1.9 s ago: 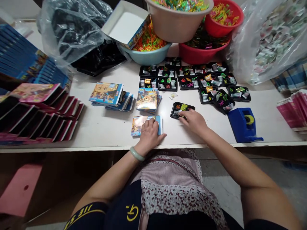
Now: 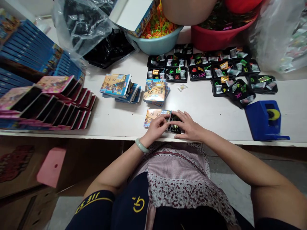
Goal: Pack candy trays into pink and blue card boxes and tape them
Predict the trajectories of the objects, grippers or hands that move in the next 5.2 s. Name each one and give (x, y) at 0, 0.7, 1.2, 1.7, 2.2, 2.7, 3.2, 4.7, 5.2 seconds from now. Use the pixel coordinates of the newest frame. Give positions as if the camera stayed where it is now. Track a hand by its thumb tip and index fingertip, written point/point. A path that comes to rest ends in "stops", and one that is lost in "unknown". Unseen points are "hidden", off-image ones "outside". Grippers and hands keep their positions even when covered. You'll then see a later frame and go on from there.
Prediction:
blue card box: (157, 118) (166, 122) (169, 128) (165, 131) (163, 136) (171, 132) (184, 119) (151, 87) (152, 93)
left hand: (169, 123)/(165, 127) (176, 127)/(171, 131) (160, 124)/(156, 110) (156, 122)/(159, 116) (161, 131)/(162, 130) (163, 129)/(165, 125) (169, 120)/(174, 116) (137, 97)/(136, 89) (145, 100)/(145, 94)
right hand: (175, 136)/(168, 124) (181, 129)/(179, 127) (178, 125)/(176, 118) (181, 122)/(181, 117) (177, 130)/(176, 131) (185, 134)/(184, 125) (279, 125)/(278, 129) (160, 88)/(164, 84) (156, 91)/(158, 86)

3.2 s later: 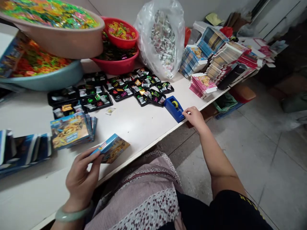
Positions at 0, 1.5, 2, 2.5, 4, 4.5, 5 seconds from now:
blue card box: (111, 149) (66, 135) (75, 138) (68, 134) stops
blue card box: outside outside outside outside (95, 178) (95, 182) (93, 182)
left hand: (104, 157)/(99, 153) (39, 159)/(38, 148) (64, 152)/(63, 144) outside (75, 183)/(76, 182) (76, 201)/(75, 192) (72, 202)/(75, 193)
right hand: (182, 113)/(184, 115) (78, 130)/(86, 123) (79, 133)/(81, 126) unknown

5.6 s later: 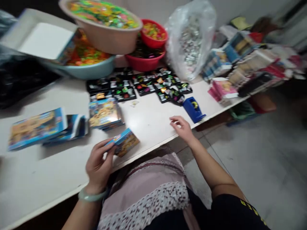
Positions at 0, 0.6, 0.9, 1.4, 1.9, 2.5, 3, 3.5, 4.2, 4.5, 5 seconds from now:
blue card box: (123, 142) (126, 141) (127, 140) (136, 142) (135, 145) (113, 119) (106, 116) stops
blue card box: (37, 128) (37, 128) (37, 128) (37, 128) (37, 128) (57, 132) (108, 155) (123, 156) (123, 158) (128, 142) (133, 137)
left hand: (116, 149)/(113, 144) (119, 148)/(116, 140) (121, 147)/(121, 140) (130, 146)/(127, 138) (129, 147)/(130, 140) (55, 149)/(60, 132) (93, 168)/(77, 157) (113, 158)/(112, 152) (112, 167)/(114, 161) (120, 148)/(119, 144) (127, 142)/(126, 136)
right hand: (173, 124)/(171, 119) (206, 113)/(202, 116) (203, 116)/(202, 119) (159, 142)/(154, 139) (135, 140)/(135, 129) (110, 106)/(113, 104) (115, 150)/(110, 139) (131, 147)/(130, 143) (133, 157)/(128, 158) (172, 126)/(170, 120) (203, 114)/(202, 116)

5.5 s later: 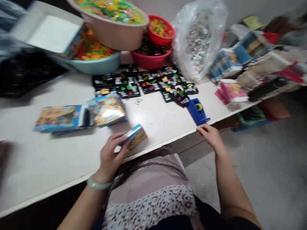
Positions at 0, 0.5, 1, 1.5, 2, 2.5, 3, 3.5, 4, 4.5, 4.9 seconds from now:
blue card box: (134, 137) (136, 136) (110, 116) (106, 114) stops
blue card box: (59, 118) (59, 118) (64, 126) (66, 157) (127, 152) (127, 154) (125, 159) (129, 140) (132, 137) (137, 140) (135, 138)
left hand: (129, 142)/(129, 137) (131, 146)/(135, 137) (73, 140)/(71, 123) (39, 171)/(34, 159) (116, 157)/(116, 147) (120, 160)/(119, 156) (118, 166)/(121, 162) (124, 145)/(122, 142) (125, 144)/(124, 138) (132, 146)/(132, 142) (131, 147)/(137, 136)
right hand: (195, 127)/(196, 130) (136, 137)/(137, 125) (110, 105)/(116, 100) (107, 159)/(98, 147) (138, 144)/(137, 139) (134, 151)/(135, 148) (141, 156)/(133, 157) (193, 118)/(192, 115) (207, 116)/(205, 120) (162, 142)/(162, 144) (136, 138)/(137, 125)

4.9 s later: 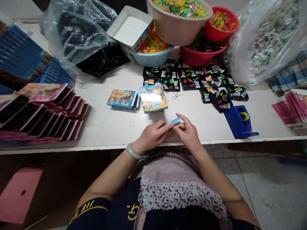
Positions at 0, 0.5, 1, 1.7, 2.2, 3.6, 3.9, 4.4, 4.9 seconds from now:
blue card box: (172, 125) (156, 102) (151, 95) (151, 95) (151, 95) (151, 95) hidden hidden hidden
blue card box: (122, 98) (124, 101) (114, 101) (166, 132) (167, 136) (169, 125) (170, 127) (175, 129) (156, 101)
left hand: (167, 132)/(175, 124) (121, 107)/(117, 94) (104, 114)/(103, 107) (157, 133)/(160, 126) (162, 135)/(162, 132) (164, 128)/(169, 123) (167, 131)/(170, 127) (170, 134)/(178, 126) (115, 99)/(113, 88)
right hand: (173, 126)/(174, 115) (162, 98)/(166, 89) (163, 107)/(162, 100) (177, 131)/(174, 128) (175, 134)/(175, 132) (256, 130)/(250, 134) (235, 136)/(234, 140) (176, 128)/(177, 116) (169, 103)/(168, 96)

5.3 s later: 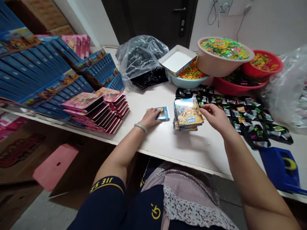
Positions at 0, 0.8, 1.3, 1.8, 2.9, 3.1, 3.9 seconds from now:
blue card box: (160, 114) (196, 153) (200, 157) (197, 158) (203, 144) stops
left hand: (162, 122)/(162, 112) (188, 151)/(194, 145) (194, 162)/(196, 156) (190, 162)/(196, 160) (195, 144)/(200, 142) (195, 144)/(202, 141) (195, 146)/(200, 143)
right hand: (199, 110)/(200, 110) (208, 154)/(207, 149) (208, 163)/(210, 160) (210, 167)/(208, 163) outside/(303, 177) (306, 178)/(302, 178) (291, 184)/(288, 187)

